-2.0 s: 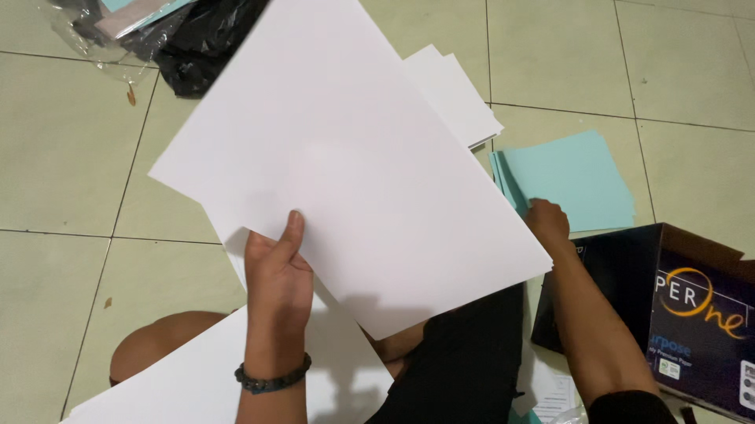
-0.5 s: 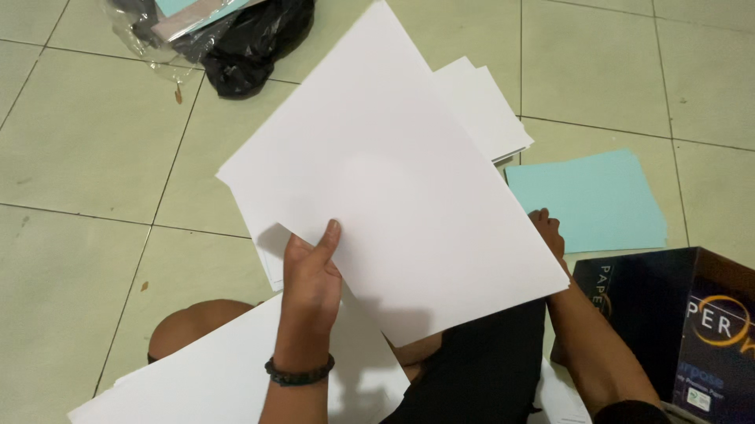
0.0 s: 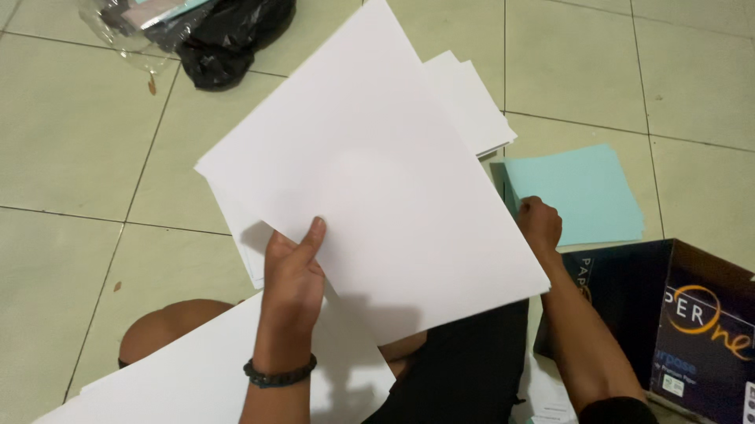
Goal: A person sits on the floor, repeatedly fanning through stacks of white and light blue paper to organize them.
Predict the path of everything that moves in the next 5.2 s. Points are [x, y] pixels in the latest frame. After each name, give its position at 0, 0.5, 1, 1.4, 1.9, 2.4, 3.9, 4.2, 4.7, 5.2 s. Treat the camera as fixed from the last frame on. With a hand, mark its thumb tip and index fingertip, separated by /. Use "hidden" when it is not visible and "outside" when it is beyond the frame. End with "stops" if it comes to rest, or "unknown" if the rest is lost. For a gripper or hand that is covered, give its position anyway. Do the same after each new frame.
bundle of white paper sheets: [373, 186] [335, 158] [316, 156] [296, 201] [292, 188] [300, 188] [465, 327] [461, 331] [457, 329] [518, 174]
light blue paper sheet: [572, 196] [552, 203] [551, 204] [553, 205] [579, 200] [574, 198] [513, 345] [487, 306] [489, 293] hidden
left hand: [318, 222]/[309, 198] [293, 214]/[284, 196] [283, 217]/[274, 198] [287, 216]/[269, 193] [296, 230]/[272, 200] [305, 232]/[295, 198] [441, 304]/[439, 285] [441, 301]/[440, 287] [436, 303]/[436, 286] [427, 221]/[393, 192]
right hand: [524, 215]/[524, 210] [497, 218]/[503, 208] [475, 215]/[479, 179] [480, 213]/[486, 182] [499, 199]/[499, 197] [509, 208]/[506, 216] [518, 332]/[510, 298] [486, 338]/[482, 300] [497, 319]/[483, 298] [584, 200]/[615, 197]

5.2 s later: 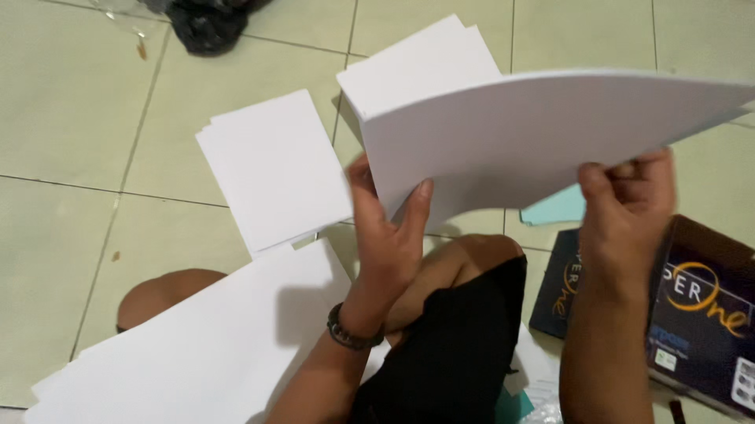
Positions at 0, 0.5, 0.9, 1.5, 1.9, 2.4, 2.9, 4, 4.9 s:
bundle of white paper sheets: [519, 139] [462, 185] [470, 183] [310, 122] [266, 169] [262, 163] stops
bundle of white paper sheets: [212, 347] [212, 347] [212, 347] [212, 347] [212, 347] [212, 347] [231, 353] [229, 323] [206, 323]
left hand: [423, 189]/[389, 159] [407, 193]/[391, 190] [415, 199]/[411, 192] [229, 194]/[198, 177] [217, 255]/[218, 240] [261, 248]/[249, 253] [277, 249]/[257, 253] [233, 220]/[207, 259] [207, 233]/[185, 269]
right hand: [587, 173]/[619, 168] [494, 193]/[505, 167] [487, 204]/[500, 177] [386, 173]/[384, 155] [322, 192]/[330, 185] [350, 250]/[351, 259] [336, 265]/[328, 253] [371, 313]/[362, 316] [341, 343]/[326, 326]

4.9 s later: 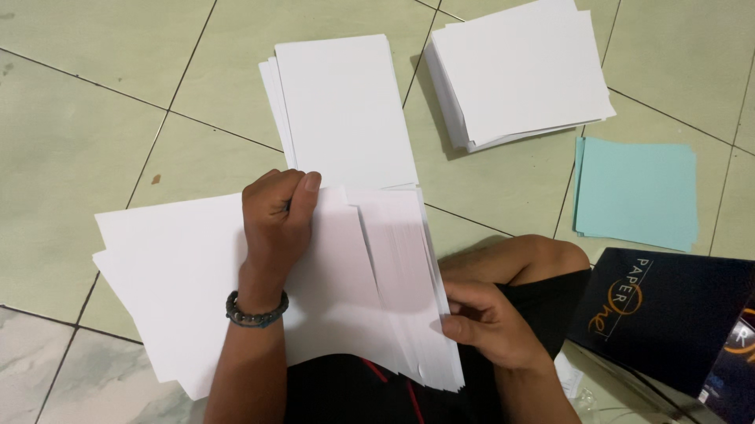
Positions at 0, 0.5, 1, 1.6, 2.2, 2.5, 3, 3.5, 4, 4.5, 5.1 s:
bundle of white paper sheets: [304, 283] [297, 284] [291, 284] [286, 285] stops
right hand: [445, 332]/[416, 307] [445, 313]/[432, 284] [446, 324]/[432, 290] [438, 330]/[428, 288] [435, 316]/[433, 256] [440, 308]/[423, 287] [434, 319]/[424, 279] [426, 324]/[416, 286] [430, 304]/[441, 243] [427, 317]/[417, 277] [419, 326]/[410, 281]

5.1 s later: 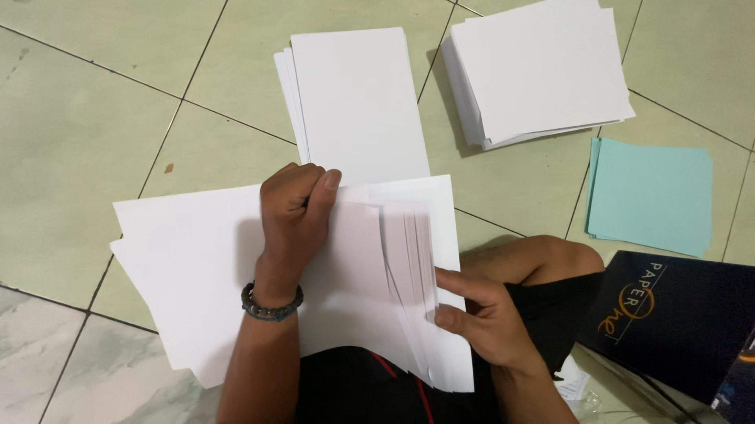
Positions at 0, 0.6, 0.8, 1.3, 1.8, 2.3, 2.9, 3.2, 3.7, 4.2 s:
right hand: [435, 322]/[426, 277] [438, 302]/[456, 238] [440, 311]/[433, 278] [436, 298]/[437, 249] [428, 325]/[428, 274] [437, 301]/[423, 273] [427, 322]/[427, 269] [438, 299]/[424, 272] [421, 322]/[423, 270] [431, 301]/[421, 265]

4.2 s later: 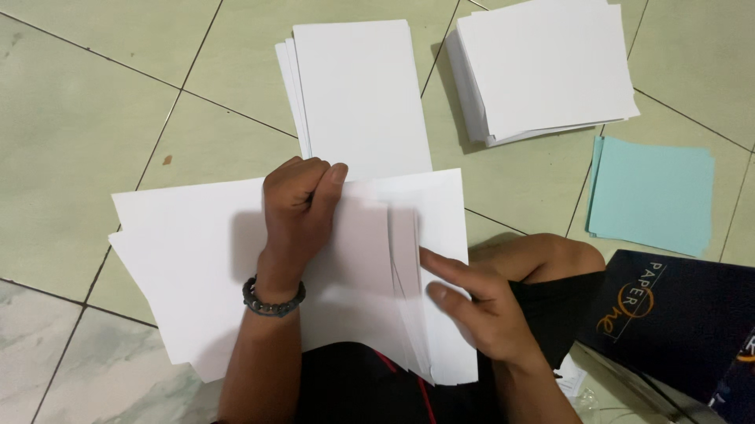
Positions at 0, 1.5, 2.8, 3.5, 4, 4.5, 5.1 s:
bundle of white paper sheets: [311, 273] [337, 276] [716, 218] [645, 196] [655, 196] outside outside
light blue paper sheet: [654, 194] [654, 194] [654, 194] [654, 194] [654, 194] [654, 194] outside
stack of white paper sheets: hidden [428, 221] [296, 304] stops
left hand: [337, 173]/[303, 208] [346, 166]/[366, 169] [582, 194]/[591, 185] [566, 184]/[554, 173] [542, 199]/[550, 186] [586, 195]/[566, 160] [531, 359]/[520, 339]
right hand: [434, 300]/[425, 264] [399, 284]/[487, 190] [688, 225]/[714, 167] [615, 209]/[635, 191] [602, 216]/[614, 194] [626, 208]/[632, 205] outside

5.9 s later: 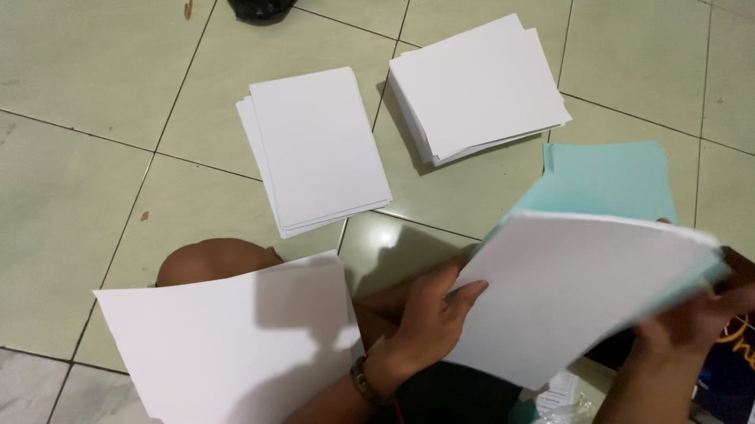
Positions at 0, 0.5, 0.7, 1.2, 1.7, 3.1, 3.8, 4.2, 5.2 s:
bundle of white paper sheets: [566, 289] [526, 173] [494, 197] [504, 193] [431, 170] [313, 143] stops
light blue paper sheet: [672, 289] [541, 139] [492, 188] hidden hidden hidden hidden hidden hidden
stack of white paper sheets: [236, 347] [236, 347] [236, 347] [236, 347] [236, 347] [287, 346] [488, 292] [377, 339] [484, 230]
loose white paper sheet: hidden hidden hidden hidden [135, 401] [135, 401] outside outside [469, 240]
left hand: [482, 288]/[461, 310] [435, 205]/[434, 202] [431, 225]/[415, 206] [432, 212]/[428, 210] [367, 190]/[348, 180] [207, 327]/[194, 322] outside outside [392, 242]/[393, 230]
right hand: outside/[676, 235] [541, 192]/[556, 174] [516, 202]/[532, 185] [511, 213]/[526, 189] [494, 207]/[491, 196] [359, 311]/[360, 316] [618, 358]/[596, 359] [473, 376]/[477, 340] [547, 254]/[560, 232]

